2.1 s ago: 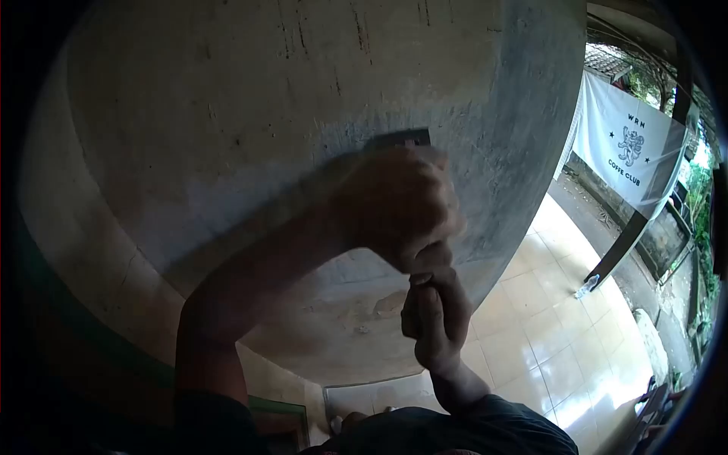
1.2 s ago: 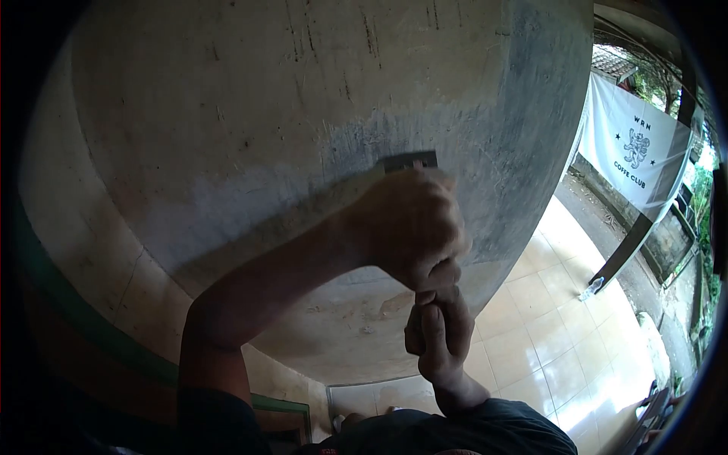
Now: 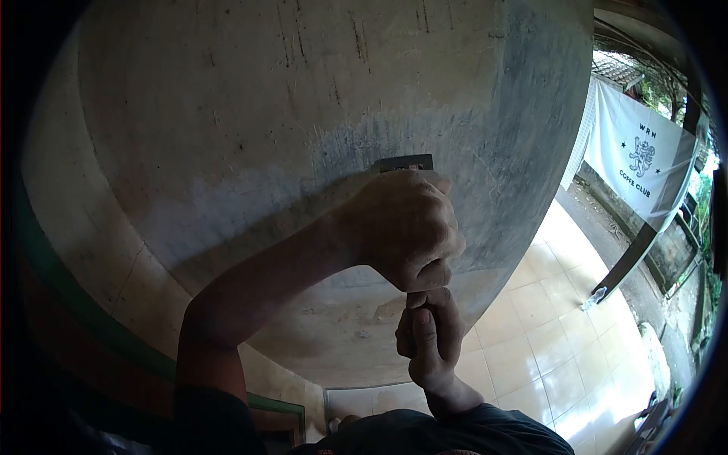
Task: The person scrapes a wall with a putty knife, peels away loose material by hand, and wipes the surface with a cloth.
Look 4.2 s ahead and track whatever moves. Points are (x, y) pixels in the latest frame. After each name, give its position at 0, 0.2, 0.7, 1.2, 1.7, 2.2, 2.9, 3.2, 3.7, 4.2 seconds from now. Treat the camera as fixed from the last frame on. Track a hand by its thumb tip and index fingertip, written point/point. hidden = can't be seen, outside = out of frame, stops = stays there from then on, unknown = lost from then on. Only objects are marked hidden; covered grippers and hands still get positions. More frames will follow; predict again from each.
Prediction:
putty knife with black and orange handle: (408, 165) (414, 116) (416, 165) (428, 123) (414, 282) (311, 295) (310, 211) (302, 219) (291, 183) (298, 231)
small crumpled brownish cloth: hidden hidden hidden hidden (371, 361) (309, 364) hidden hidden hidden hidden
left hand: (438, 244)/(417, 243) (444, 217)/(423, 215) (433, 252)/(428, 242) (450, 211)/(444, 206) (391, 378)/(375, 340) (342, 363)/(294, 317) (328, 350)/(329, 356) (325, 352)/(329, 356) (297, 318)/(302, 325) (309, 350)/(312, 357)
right hand: (423, 306)/(410, 299) (432, 278)/(420, 272) (425, 309)/(414, 303) (447, 273)/(434, 265) (406, 343)/(400, 327) (325, 347)/(312, 313) (265, 302)/(296, 287) (262, 300)/(287, 289) (262, 283)/(277, 269) (264, 304)/(277, 303)

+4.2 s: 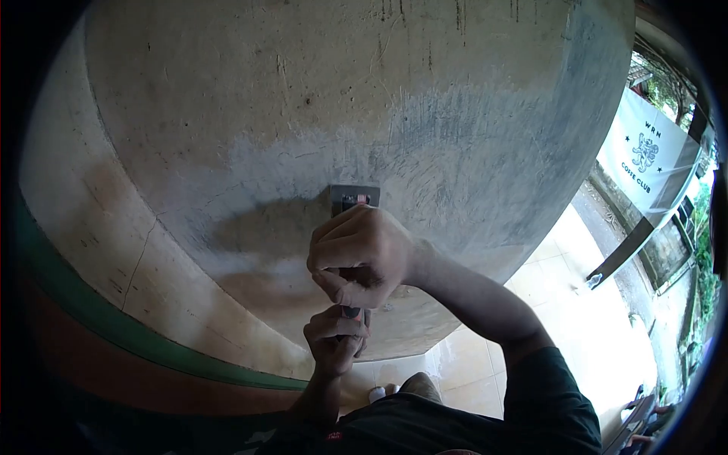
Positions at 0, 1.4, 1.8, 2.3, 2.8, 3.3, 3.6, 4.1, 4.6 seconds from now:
putty knife with black and orange handle: (355, 199) (359, 336) (422, 354) (449, 384) (421, 356) (448, 378) (469, 367) (445, 369) (434, 347)
small crumpled brownish cloth: hidden hidden hidden (428, 313) (450, 351) (489, 377) (502, 369) (491, 384) (466, 373)
left hand: (358, 327)/(364, 335) (362, 350)/(384, 333) (424, 372)/(423, 378) (441, 397)/(433, 410) (450, 364)/(437, 360) (481, 386)/(466, 386) (495, 381)/(481, 378) (471, 376)/(464, 379) (456, 373)/(438, 367)
right hand: (323, 281)/(336, 278) (403, 370)/(395, 345) (424, 354)/(419, 349) (419, 344)/(413, 334) (445, 354)/(445, 346) (495, 382)/(478, 374) (499, 382)/(492, 384) (488, 399)/(474, 391) (477, 376)/(468, 383)

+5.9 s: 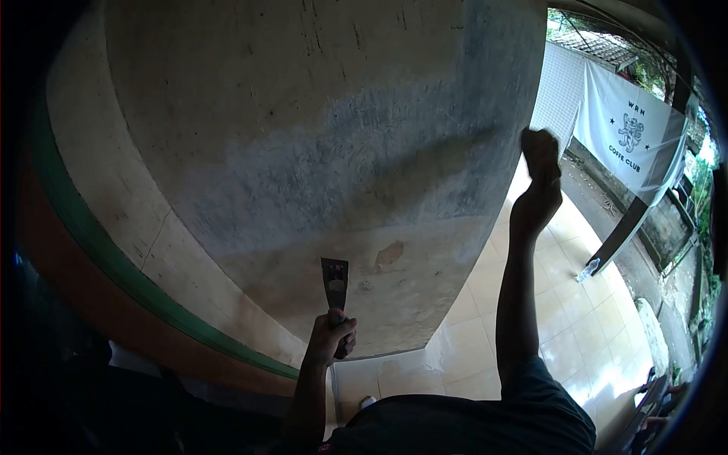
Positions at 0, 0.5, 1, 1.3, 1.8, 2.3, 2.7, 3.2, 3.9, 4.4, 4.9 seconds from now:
putty knife with black and orange handle: (336, 303) (337, 304) (341, 326) (344, 359) (340, 387) (350, 400) (383, 406) (391, 431) (379, 422) (370, 440) outside
small crumpled brownish cloth: (537, 141) (328, 124) (310, 147) (510, 76) (491, 75) (501, 66) (403, 138) (361, 179) (361, 181) (203, 171) (259, 168)
left hand: (354, 321)/(347, 326) (352, 321)/(343, 326) (352, 341)/(345, 342) (345, 373)/(349, 368) (339, 404)/(340, 400) (349, 415)/(348, 414) (383, 422)/(380, 423) (393, 448)/(391, 447) (380, 434)/(380, 435) (373, 448)/(373, 451) outside
right hand: (543, 161)/(540, 136) (333, 167)/(311, 130) (319, 181)/(300, 148) (467, 83)/(499, 57) (439, 93)/(459, 60) (464, 96)/(476, 62) (420, 171)/(397, 145) (396, 202)/(367, 190) (388, 212)/(361, 194) (228, 205)/(200, 182) (289, 198)/(254, 179)

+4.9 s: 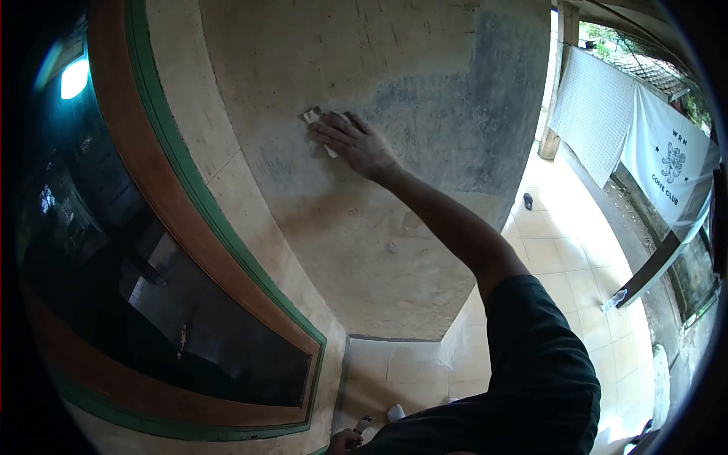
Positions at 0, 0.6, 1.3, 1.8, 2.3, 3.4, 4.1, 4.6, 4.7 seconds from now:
putty knife with black and orange handle: (359, 429) (394, 400) (391, 440) (384, 414) (452, 335) (487, 263) (452, 141) (457, 150) (453, 141)
small crumpled brownish cloth: (318, 123) (444, 89) (448, 59) (440, 230) hidden hidden hidden hidden hidden
left hand: (366, 438)/(366, 439) (394, 410)/(394, 412) (402, 445)/(402, 447) (396, 419)/(395, 421) (467, 359)/(449, 340) (495, 273)/(493, 304) (462, 148)/(460, 176) (465, 152)/(462, 183) (460, 142)/(458, 176)
right hand: (338, 149)/(314, 129) (434, 127)/(433, 92) (459, 94)/(443, 63) (452, 245)/(435, 232) (490, 309)/(477, 303) (465, 249)/(477, 233) (435, 119)/(449, 119) (438, 127)/(452, 128) (437, 116)/(451, 118)

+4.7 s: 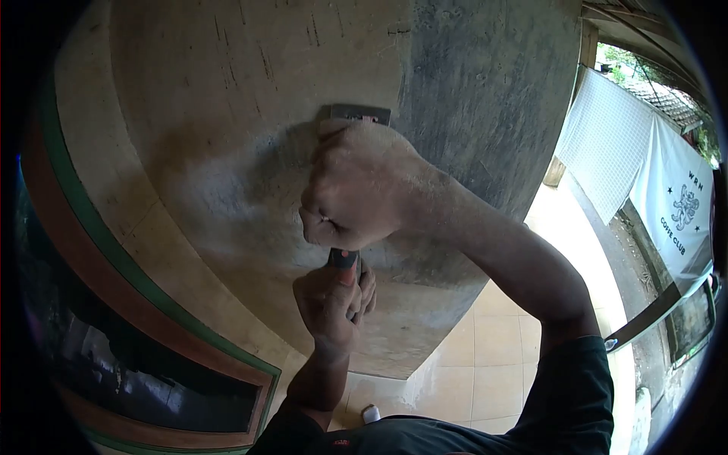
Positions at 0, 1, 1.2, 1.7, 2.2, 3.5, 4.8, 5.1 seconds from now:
putty knife with black and orange handle: (344, 257) (363, 101) (351, 268) (349, 227) (357, 268) (348, 272) (338, 255) (333, 232)
left hand: (345, 270)/(347, 313) (350, 251)/(349, 300) (351, 268)/(353, 317) (352, 232)/(351, 285) (360, 272)/(359, 319) (352, 273)/(354, 317) (345, 260)/(345, 304) (341, 244)/(341, 277)
right hand: (324, 208)/(355, 207) (327, 193)/(357, 191) (334, 222)/(362, 221) (328, 175)/(360, 175) (332, 223)/(361, 218) (322, 229)/(350, 224) (314, 205)/(345, 200) (309, 182)/(342, 179)

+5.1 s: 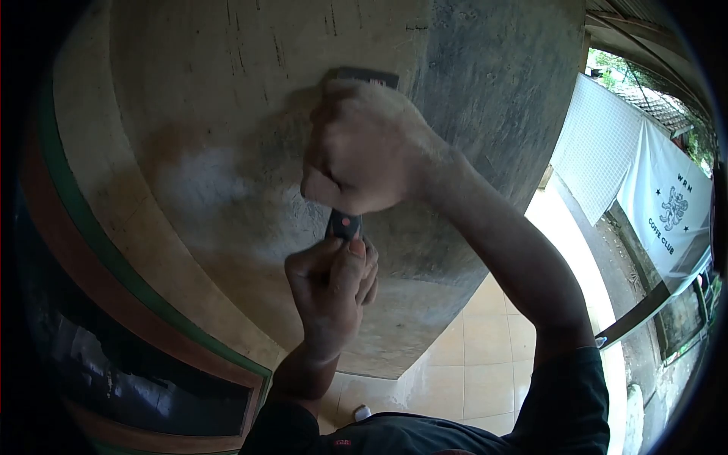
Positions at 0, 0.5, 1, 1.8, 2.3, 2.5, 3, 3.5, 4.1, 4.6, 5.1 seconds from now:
putty knife with black and orange handle: (345, 223) (352, 249) (359, 245) (354, 254) (351, 257) (350, 237) (351, 250) (355, 247) (369, 117) (371, 115) (374, 108)
left hand: (355, 234)/(353, 269) (364, 261)/(357, 291) (373, 262)/(374, 281) (363, 265)/(365, 280) (365, 259)/(348, 294) (361, 247)/(345, 283) (361, 254)/(346, 289) (363, 252)/(359, 277) (362, 254)/(347, 274) (366, 245)/(342, 282) (363, 250)/(337, 284)
right hand: (319, 172)/(352, 171) (329, 199)/(357, 194) (330, 195)/(358, 194) (334, 207)/(360, 199) (336, 212)/(359, 204) (332, 196)/(357, 189) (334, 204)/(358, 199) (332, 203)/(358, 195) (332, 205)/(358, 200) (332, 201)/(360, 194) (328, 197)/(356, 191)

